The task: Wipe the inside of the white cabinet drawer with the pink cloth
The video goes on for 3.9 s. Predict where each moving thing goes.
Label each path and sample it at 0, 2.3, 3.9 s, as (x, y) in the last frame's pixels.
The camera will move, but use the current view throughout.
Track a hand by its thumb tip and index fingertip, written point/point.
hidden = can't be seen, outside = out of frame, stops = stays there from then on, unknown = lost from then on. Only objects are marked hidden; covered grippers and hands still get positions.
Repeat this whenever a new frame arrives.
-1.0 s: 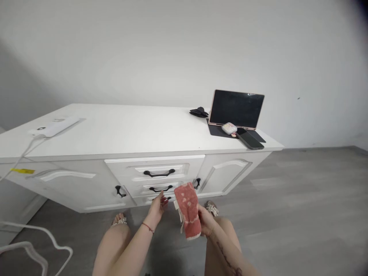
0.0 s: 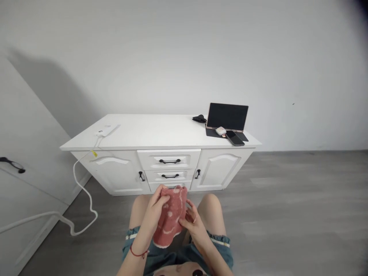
pink patterned cloth: (171, 215) (185, 208) hidden
white drawer with black handle: (170, 159) (170, 159) (168, 184)
left hand: (169, 196)/(168, 196) (180, 210)/(184, 204) (170, 186)/(166, 188)

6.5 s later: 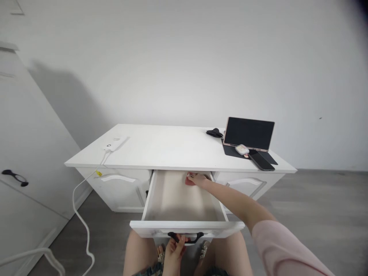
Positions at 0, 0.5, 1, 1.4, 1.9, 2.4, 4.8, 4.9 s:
pink patterned cloth: (190, 179) (195, 183) (204, 188) (224, 199) (172, 191) (180, 197) (238, 243) (237, 245)
white drawer with black handle: (185, 229) (184, 229) (183, 213) (181, 198) hidden hidden (181, 180) (181, 179)
left hand: (184, 235)/(181, 240) (184, 235)/(181, 240) (184, 219)/(182, 222) (184, 203)/(181, 205) unknown

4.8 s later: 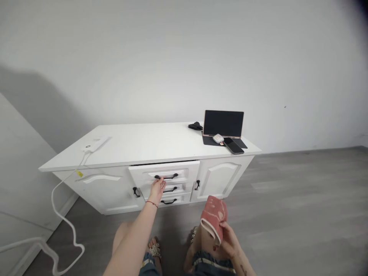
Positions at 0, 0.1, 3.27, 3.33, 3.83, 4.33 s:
pink patterned cloth: (214, 218) (213, 220) (212, 194) (212, 195) (196, 198) (181, 201)
white drawer with black handle: (169, 189) (169, 189) (169, 198) (170, 202) (168, 217) (168, 222)
left hand: (164, 178)/(159, 180) (164, 177)/(159, 178) (166, 199)/(167, 200) (166, 205)/(167, 205) (167, 226)/(167, 224) (171, 232)/(173, 237)
right hand: (218, 223)/(217, 217) (218, 227)/(218, 219) (212, 188)/(205, 185) (211, 188)/(203, 184) unknown

